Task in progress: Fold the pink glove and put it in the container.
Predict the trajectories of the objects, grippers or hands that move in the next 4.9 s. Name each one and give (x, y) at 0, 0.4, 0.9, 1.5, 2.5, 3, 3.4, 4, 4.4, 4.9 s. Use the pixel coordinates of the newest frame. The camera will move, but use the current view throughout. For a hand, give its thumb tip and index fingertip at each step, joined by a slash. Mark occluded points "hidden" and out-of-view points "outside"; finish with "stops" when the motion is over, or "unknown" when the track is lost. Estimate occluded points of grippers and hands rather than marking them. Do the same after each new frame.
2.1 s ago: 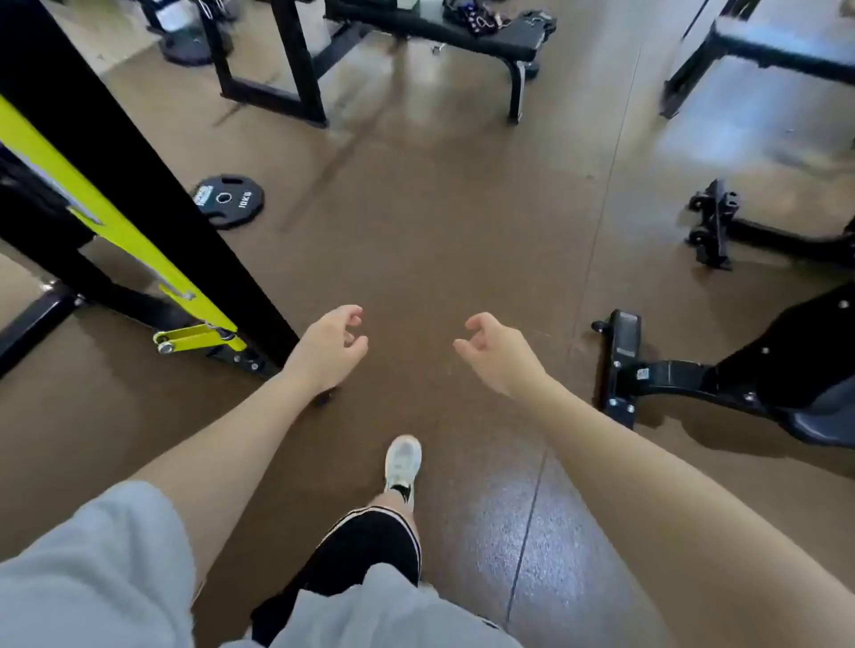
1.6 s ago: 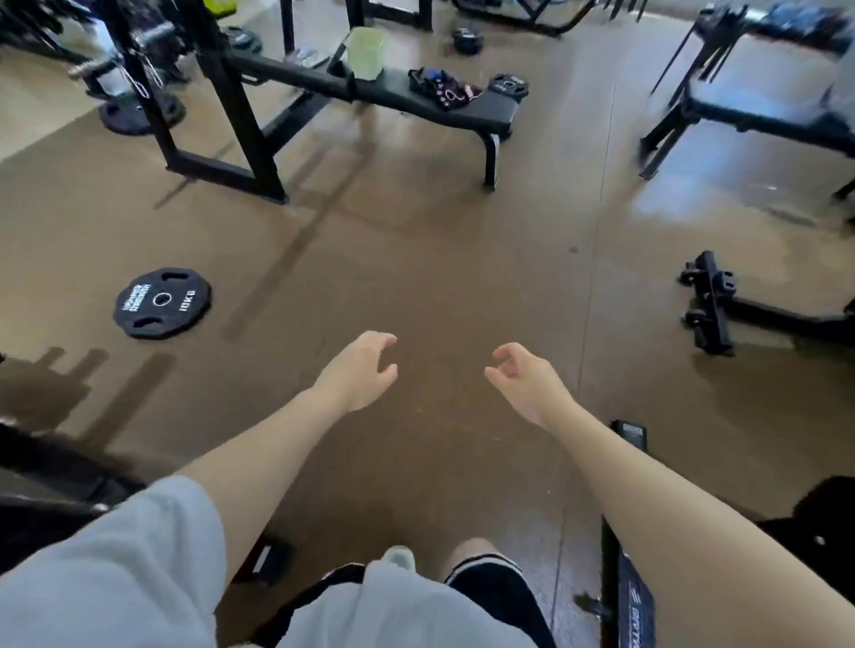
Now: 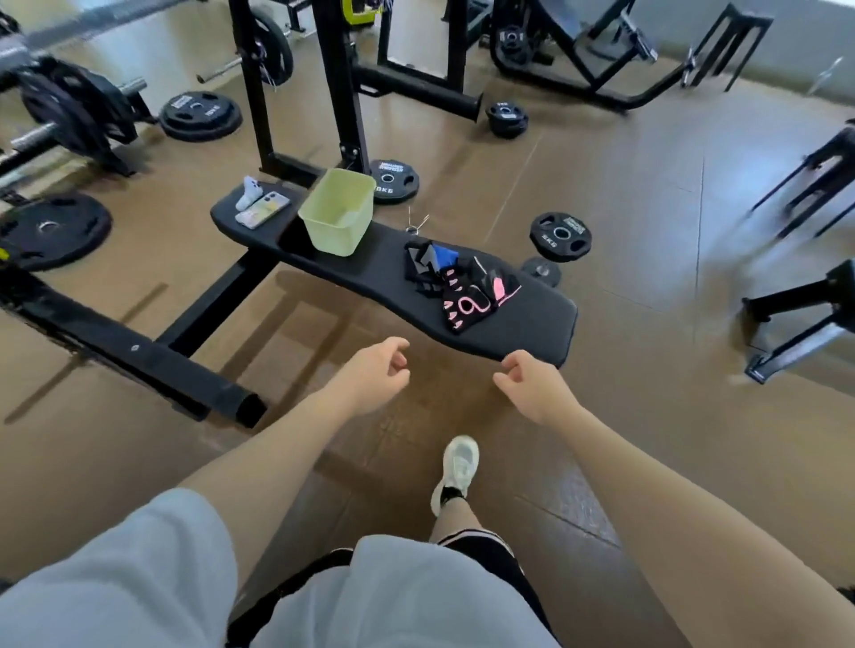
black glove with pink trim: (466, 306) (466, 306) (466, 306) (466, 306) (461, 317) (483, 277) (514, 280) (508, 240) (504, 239) (498, 250)
black glove with pink trim: (457, 278) (457, 278) (457, 278) (457, 278) (470, 284) (465, 254) (474, 264) (489, 249) (486, 255) (482, 252)
left hand: (408, 367)/(407, 337) (426, 257)/(418, 243) (405, 208)/(402, 204) (459, 247)/(459, 248) (472, 264)/(470, 259) (464, 239)/(469, 236) (470, 249)/(472, 248) (495, 233)/(497, 235) (489, 241)/(491, 242) (491, 233)/(499, 239)
right hand: (496, 372)/(503, 363) (491, 244)/(494, 250) (463, 225)/(465, 233) (499, 270)/(496, 275) (472, 321)/(480, 314) (488, 277)/(494, 276) (515, 280)/(514, 274) (511, 236)/(510, 224) (508, 237)/(508, 225) (498, 242)/(501, 237)

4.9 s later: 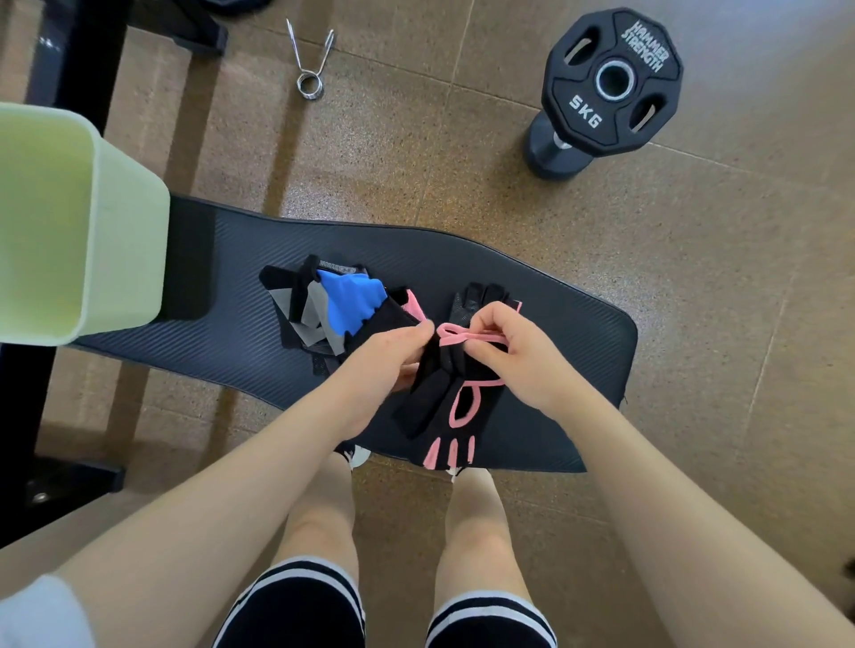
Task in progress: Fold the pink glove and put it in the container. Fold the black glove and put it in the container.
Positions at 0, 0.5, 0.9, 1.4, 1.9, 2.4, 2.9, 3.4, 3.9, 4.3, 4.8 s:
black glove with pink trim: (461, 405) (410, 346) (189, 310) outside (44, 228) (98, 236) (83, 240) stops
black glove with pink trim: (423, 387) (359, 374) (154, 313) outside (12, 208) (73, 232) hidden hidden hidden hidden hidden
black glove with orange tips: hidden hidden hidden hidden hidden hidden (389, 356) (389, 356) (384, 366) (408, 303) (292, 312)
left hand: (441, 330)/(465, 344) (372, 323)/(372, 313) (40, 346)/(5, 218) outside (1, 258)/(17, 246) (68, 271)/(80, 249) (28, 236)/(47, 212) (291, 332)/(315, 324) (333, 346)/(347, 306) (362, 300)/(388, 308) (291, 306)/(299, 286)
right hand: (463, 342)/(470, 341) (435, 366)/(432, 331) (240, 317)/(196, 299) (33, 186)/outside (23, 181)/(21, 169) (73, 195)/(90, 177) (118, 165)/(99, 162) (416, 342)/(419, 329) (394, 338)/(400, 327) (424, 333)/(428, 317) (431, 386)/(412, 368)

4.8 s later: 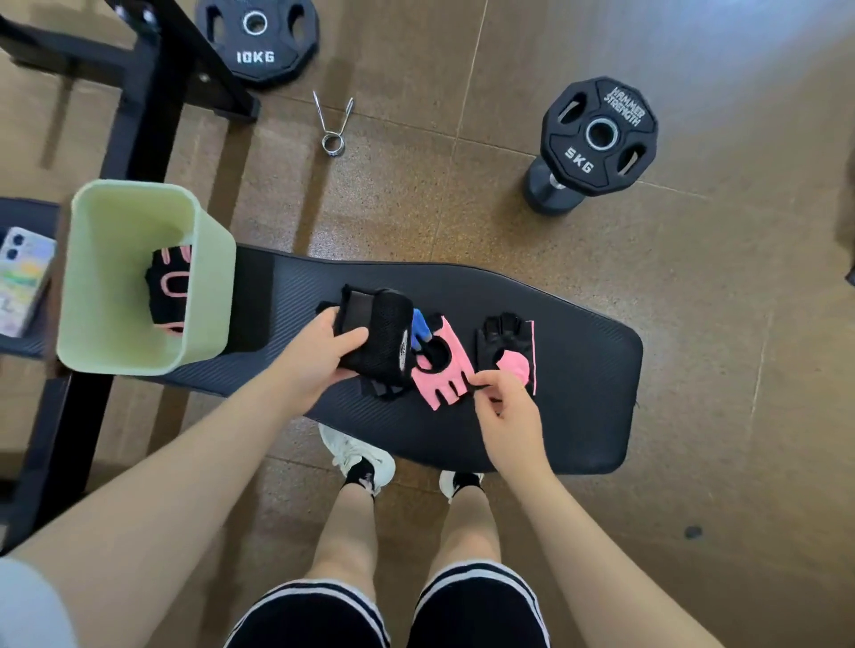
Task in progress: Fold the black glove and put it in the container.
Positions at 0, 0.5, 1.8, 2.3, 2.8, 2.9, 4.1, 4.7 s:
black glove with orange tips: (377, 334) (379, 384) (372, 401) (319, 400) (389, 394) (397, 401) (337, 396) (321, 401)
black glove with orange tips: hidden hidden hidden (368, 348) (368, 348) (368, 348) (400, 396) (398, 346)
blue and gray glove: (419, 327) (419, 327) (419, 327) (399, 332) (531, 322) (506, 347) (509, 361) (509, 361)
blue and gray glove: (340, 331) (340, 331) (340, 331) (340, 331) (340, 331) (340, 331) (398, 325) (318, 332)
pink glove: (440, 363) (437, 362) (485, 371) stops
left hand: (368, 330)/(376, 314) (371, 389)/(385, 374) (334, 364)/(350, 339) (314, 383)/(323, 369) (378, 370)/(384, 356) (383, 373)/(388, 359) (325, 376)/(338, 368) (307, 392)/(318, 384)
right hand: (480, 391)/(465, 377) (467, 363)/(465, 351) (366, 372)/(361, 370) (417, 328)/(420, 328) (506, 351)/(503, 333) (481, 373)/(485, 358) (393, 371)/(406, 361) (334, 348)/(330, 324)

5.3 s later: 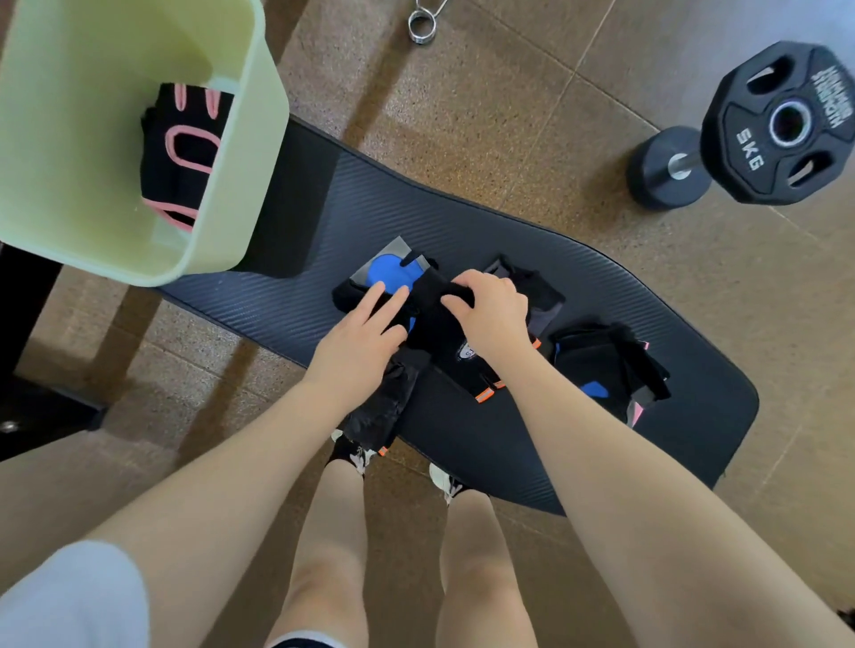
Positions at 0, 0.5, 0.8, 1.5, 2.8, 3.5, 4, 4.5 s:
black glove with orange tips: (385, 398) (404, 400) (544, 499) outside outside hidden (36, 283) (98, 144)
black glove with orange tips: (454, 341) (559, 393) (788, 588) hidden outside hidden (177, 395) (127, 131)
left hand: (374, 355)/(387, 348) (415, 349)/(416, 350) (522, 447)/(534, 434) unknown
right hand: (448, 288)/(454, 276) (556, 341)/(545, 330) (828, 528)/(808, 530) unknown

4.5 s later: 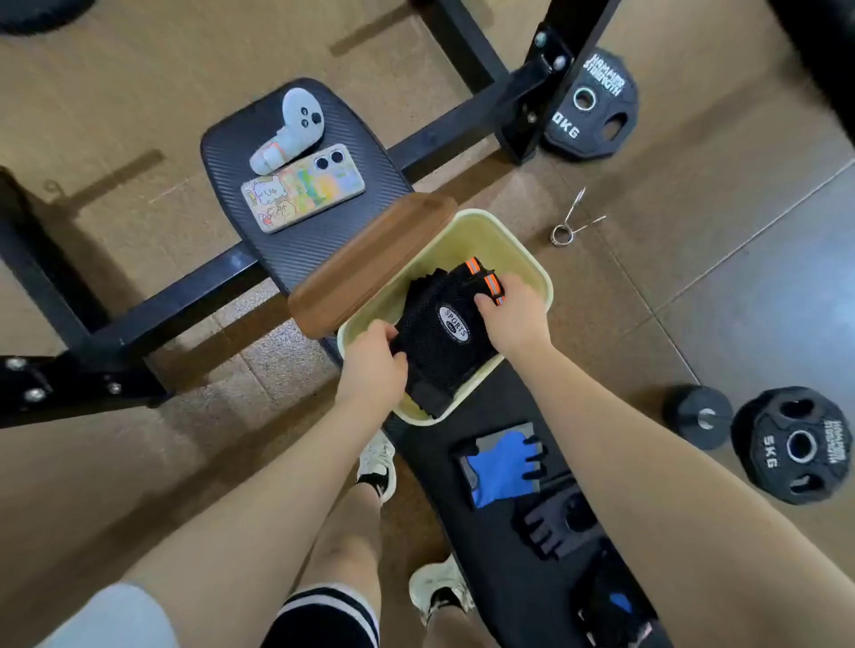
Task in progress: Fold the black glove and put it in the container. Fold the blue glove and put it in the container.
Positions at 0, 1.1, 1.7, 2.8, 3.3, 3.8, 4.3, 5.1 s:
black glove with orange tips: (449, 330) (437, 310) stops
blue and gray glove: (616, 599) (616, 599) (616, 599) (616, 599) (616, 599) (616, 599) (601, 574) (658, 632)
blue and gray glove: (502, 466) (505, 464) (509, 468) (526, 490) (521, 520) (545, 528) (582, 582) (635, 625)
gray gloves: (564, 518) (564, 518) (564, 518) (560, 511) (589, 533) (560, 506) (538, 518) (538, 518)
left hand: (397, 344)/(391, 325) (487, 471)/(494, 446) (492, 486)/(487, 478) (542, 501)/(543, 487) (546, 525)/(540, 521) (573, 552)/(569, 542) (621, 581)/(608, 580) (685, 645)/outside
right hand: (482, 290)/(483, 292) (551, 503)/(545, 484) (546, 543)/(542, 509) (611, 516)/(626, 493) (598, 594)/(601, 580) (595, 557)/(601, 536) (650, 571)/(663, 556) outside

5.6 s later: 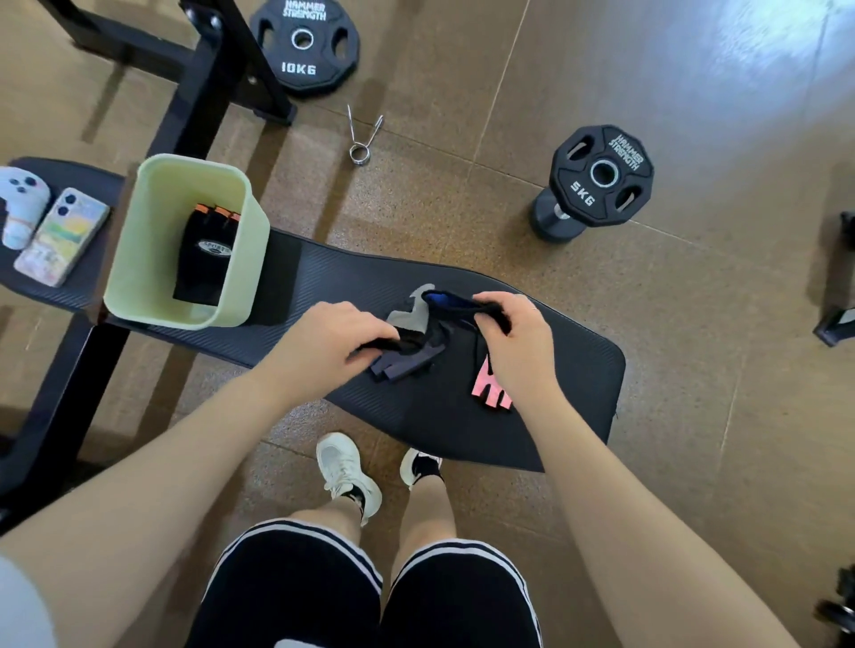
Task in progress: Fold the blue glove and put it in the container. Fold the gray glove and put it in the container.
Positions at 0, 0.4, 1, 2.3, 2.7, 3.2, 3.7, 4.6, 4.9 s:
blue and gray glove: (461, 307) (427, 336) (436, 337) (317, 272) (201, 241) (219, 263) hidden hidden hidden
blue and gray glove: (405, 330) (402, 363) (410, 357) (321, 292) (204, 241) (215, 260) (200, 248) stops
gray gloves: (412, 357) (412, 357) (412, 357) (412, 357) (412, 357) (412, 357) (412, 357) (413, 325) (400, 329)
left hand: (375, 353)/(395, 340) (386, 349)/(400, 343) (401, 324)/(411, 318) (269, 300)/(276, 286) (170, 278)/(166, 273) (187, 294)/(188, 296) (185, 273)/(195, 266) (424, 367)/(417, 332) (425, 345)/(408, 336)
right hand: (482, 314)/(473, 296) (433, 331)/(421, 317) (429, 317)/(421, 307) (352, 242)/(352, 248) (218, 205)/(219, 179) (212, 225)/(217, 212) (269, 208)/(268, 211) (452, 320)/(454, 295) (432, 342)/(441, 349)

